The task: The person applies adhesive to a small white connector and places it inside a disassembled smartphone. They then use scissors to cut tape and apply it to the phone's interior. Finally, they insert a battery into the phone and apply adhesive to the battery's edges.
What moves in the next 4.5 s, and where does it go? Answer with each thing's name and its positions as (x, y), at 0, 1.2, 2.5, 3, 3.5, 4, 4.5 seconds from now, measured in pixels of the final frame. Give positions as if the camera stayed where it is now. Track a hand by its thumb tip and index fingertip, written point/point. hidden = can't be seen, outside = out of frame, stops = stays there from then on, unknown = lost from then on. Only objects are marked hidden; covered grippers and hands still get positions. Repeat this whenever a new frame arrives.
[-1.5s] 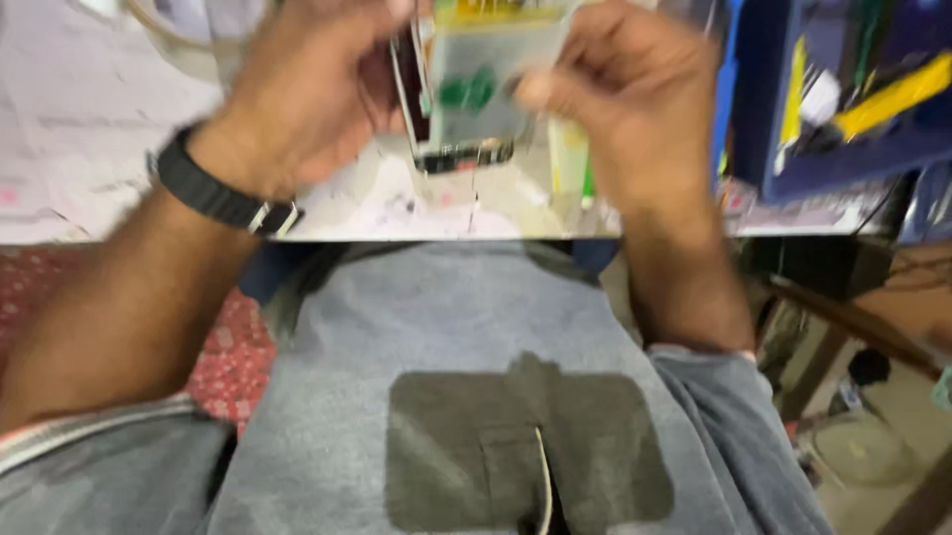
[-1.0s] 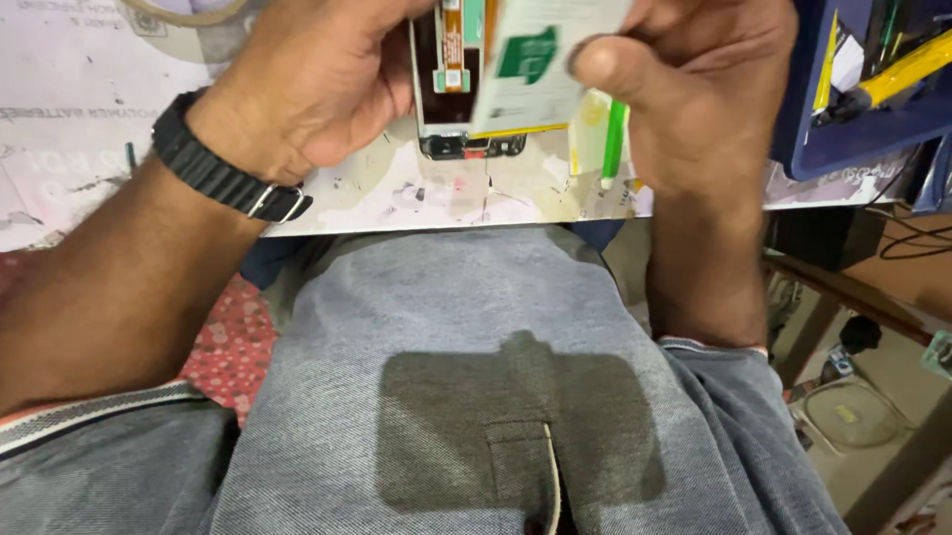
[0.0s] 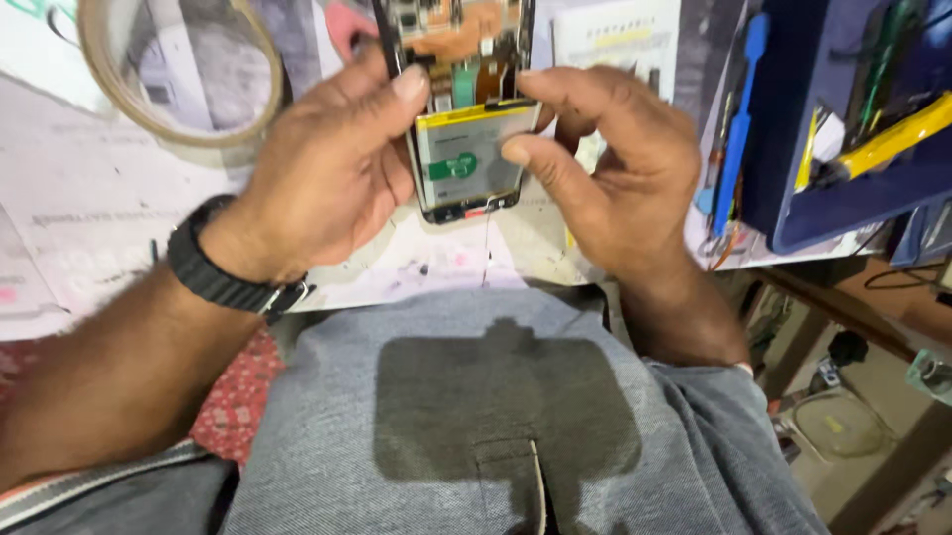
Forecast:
disassembled smartphone: (463, 92) (446, 75) (454, 80) (457, 79) (456, 78) (462, 55) (461, 65)
phone battery with yellow edges: (472, 153) (454, 130) (458, 142) (459, 141) (459, 143) (465, 132) (459, 133)
left hand: (404, 70)/(461, 43) (435, 117)/(457, 49) (438, 176)/(459, 19) (428, 172)/(449, 6) (431, 176)/outside (439, 166)/outside (450, 140)/outside
right hand: (505, 150)/(538, 78) (507, 174)/(549, 73) (498, 191)/(519, 122) (499, 190)/(521, 122) (527, 151)/(561, 69) (525, 92)/(560, 22) (520, 90)/(557, 16)

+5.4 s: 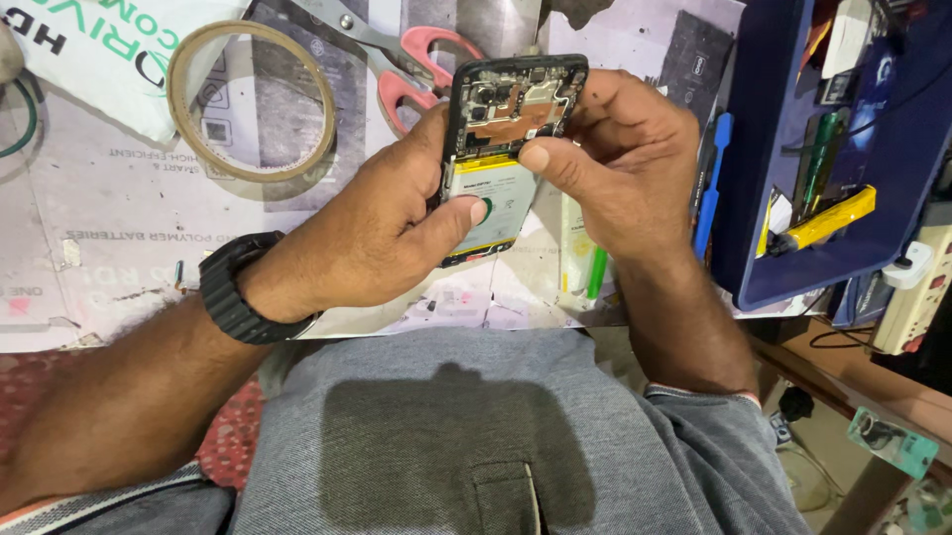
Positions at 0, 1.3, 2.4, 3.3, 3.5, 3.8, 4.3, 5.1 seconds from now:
disassembled smartphone: (501, 160) (472, 122) (473, 128) (461, 136) (462, 131) (455, 125) (440, 128) (433, 132)
phone battery with yellow edges: (489, 207) (468, 175) (466, 182) (458, 188) (457, 183) (451, 174) (444, 174) (440, 179)
left hand: (477, 209)/(505, 99) (461, 145)/(501, 96) (470, 181)/(506, 136) (479, 160)/(500, 120) (475, 149)/(495, 115) (467, 136)/(442, 76) (446, 114)/(417, 79) (440, 123)/(410, 86)
right hand: (531, 151)/(539, 109) (495, 212)/(514, 155) (502, 207)/(505, 174) (502, 191)/(500, 175) (501, 188)/(497, 171) (493, 191)/(492, 166) (482, 194)/(484, 165) (483, 192)/(485, 175)

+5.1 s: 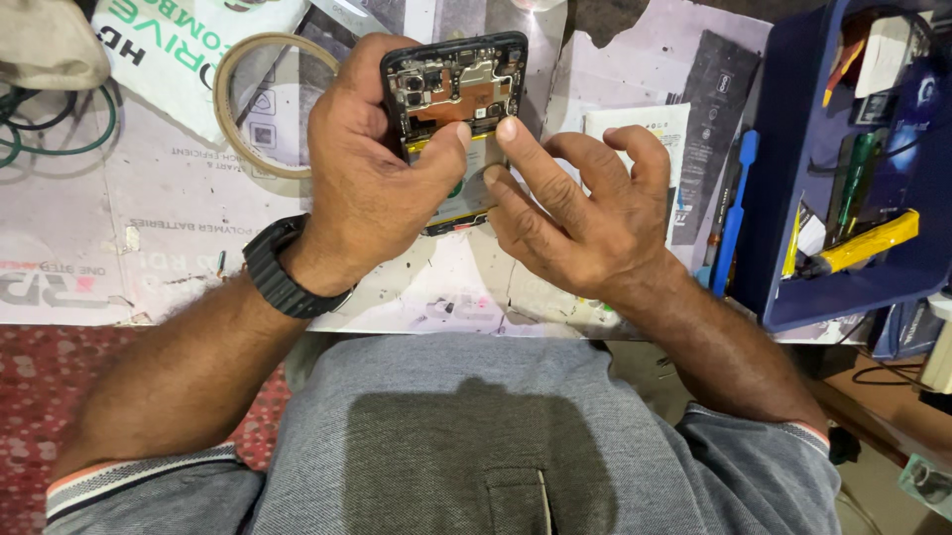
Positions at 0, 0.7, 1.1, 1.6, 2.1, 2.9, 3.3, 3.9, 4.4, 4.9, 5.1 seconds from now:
disassembled smartphone: (455, 137) (450, 138) (449, 144) (442, 148) (448, 144) (449, 149) (457, 154) (445, 130) (514, 119) (529, 147) (538, 149)
phone battery with yellow edges: (460, 178) (459, 180) (460, 187) (458, 190) (460, 188) (454, 193) (458, 200) (461, 176) (532, 184) hidden hidden
left hand: (461, 128)/(436, 94) (455, 125)/(420, 81) (451, 130)/(423, 98) (445, 130)/(426, 89) (445, 129)/(427, 92) (419, 121)/(416, 77) (424, 119)/(426, 91) (401, 95)/(395, 38) (505, 196)/(502, 85) (527, 203)/(522, 100) (535, 200)/(533, 91)
right hand: (500, 195)/(501, 177) (503, 205)/(499, 180) (496, 207)/(490, 187) (490, 218)/(484, 189) (493, 213)/(490, 188) (494, 203)/(519, 158) (473, 143)/(472, 112) (445, 238)/(517, 109) (516, 258)/(550, 110) (534, 232)/(550, 134) (559, 185)/(556, 139)

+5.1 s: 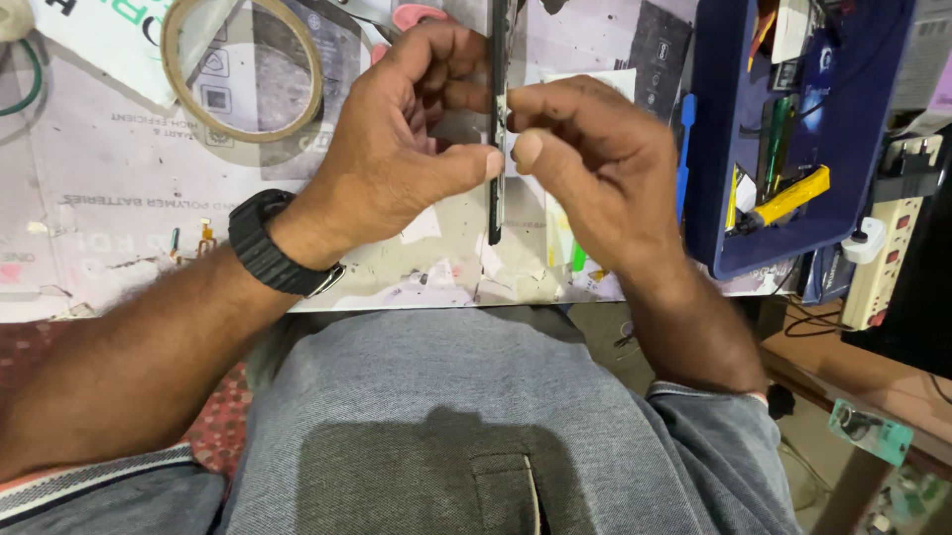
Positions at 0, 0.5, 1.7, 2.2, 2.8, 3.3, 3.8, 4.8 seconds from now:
disassembled smartphone: (497, 111) (499, 104) (511, 92) stops
left hand: (497, 161)/(489, 56) (507, 163)/(490, 55) (523, 165)/(490, 62) stops
right hand: (518, 146)/(512, 103) (530, 116)/(524, 106) (546, 106)/(543, 103) stops

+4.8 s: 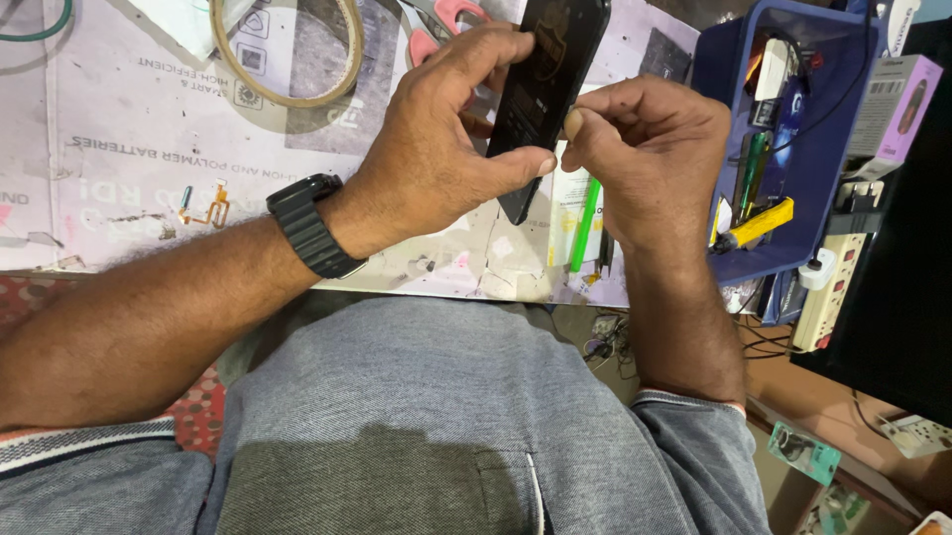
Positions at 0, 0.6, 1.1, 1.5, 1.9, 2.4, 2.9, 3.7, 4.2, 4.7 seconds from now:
disassembled smartphone: (544, 98) (548, 96) (548, 97) (549, 97) (551, 99) (551, 96) (548, 94) (481, 73) (486, 61) (496, 61)
phone battery with yellow edges: hidden hidden hidden hidden hidden hidden hidden (493, 143) (490, 137) (482, 127)
left hand: (546, 157)/(536, 37) (548, 162)/(537, 38) (548, 162)/(538, 38) (548, 164)/(537, 34) (553, 166)/(532, 45) (553, 166)/(529, 40) (539, 164)/(532, 44) (435, 37)/(523, 33) (431, 24)/(528, 25) (439, 35)/(529, 33)
right hand: (575, 113)/(577, 109) (580, 116)/(580, 112) (582, 116)/(581, 108) (582, 118)/(583, 111) (600, 121)/(594, 110) (596, 128)/(591, 108) (568, 141)/(574, 114) (524, 194)/(560, 131) (504, 205)/(537, 148) (490, 207)/(527, 171)

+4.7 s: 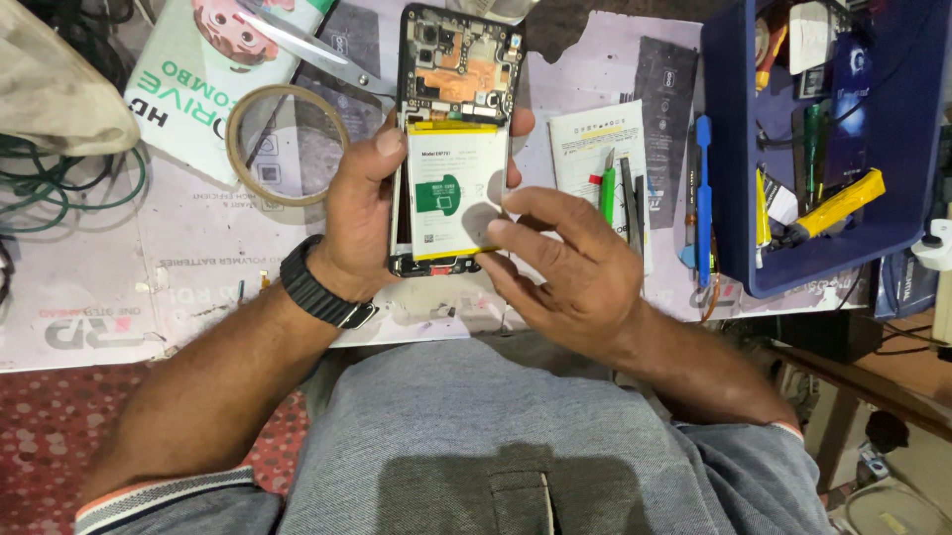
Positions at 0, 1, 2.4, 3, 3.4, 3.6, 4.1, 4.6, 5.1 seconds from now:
disassembled smartphone: (452, 137) (525, 221) (447, 171) (466, 181) (475, 197) (470, 202) (478, 211) stops
phone battery with yellow edges: (457, 190) hidden (440, 217) (458, 224) (465, 234) (458, 238) (463, 244) stops
black spudger stick: (641, 208) (641, 208) (641, 208) (643, 223) (635, 234) (637, 255) (573, 182) (551, 161) (549, 165)
left hand: (391, 133)/(485, 103) (497, 282)/(512, 185) (433, 224)/(476, 148) (455, 226)/(497, 163) (451, 238)/(502, 161) (446, 245)/(500, 168) stops
right hand: (483, 256)/(499, 223) (590, 250)/(608, 220) (648, 234)/(661, 225) (630, 232)/(638, 219) (619, 244)/(633, 214) (636, 232)/(645, 220) (582, 209)/(581, 194) (553, 205)/(561, 182) (551, 208)/(561, 185)

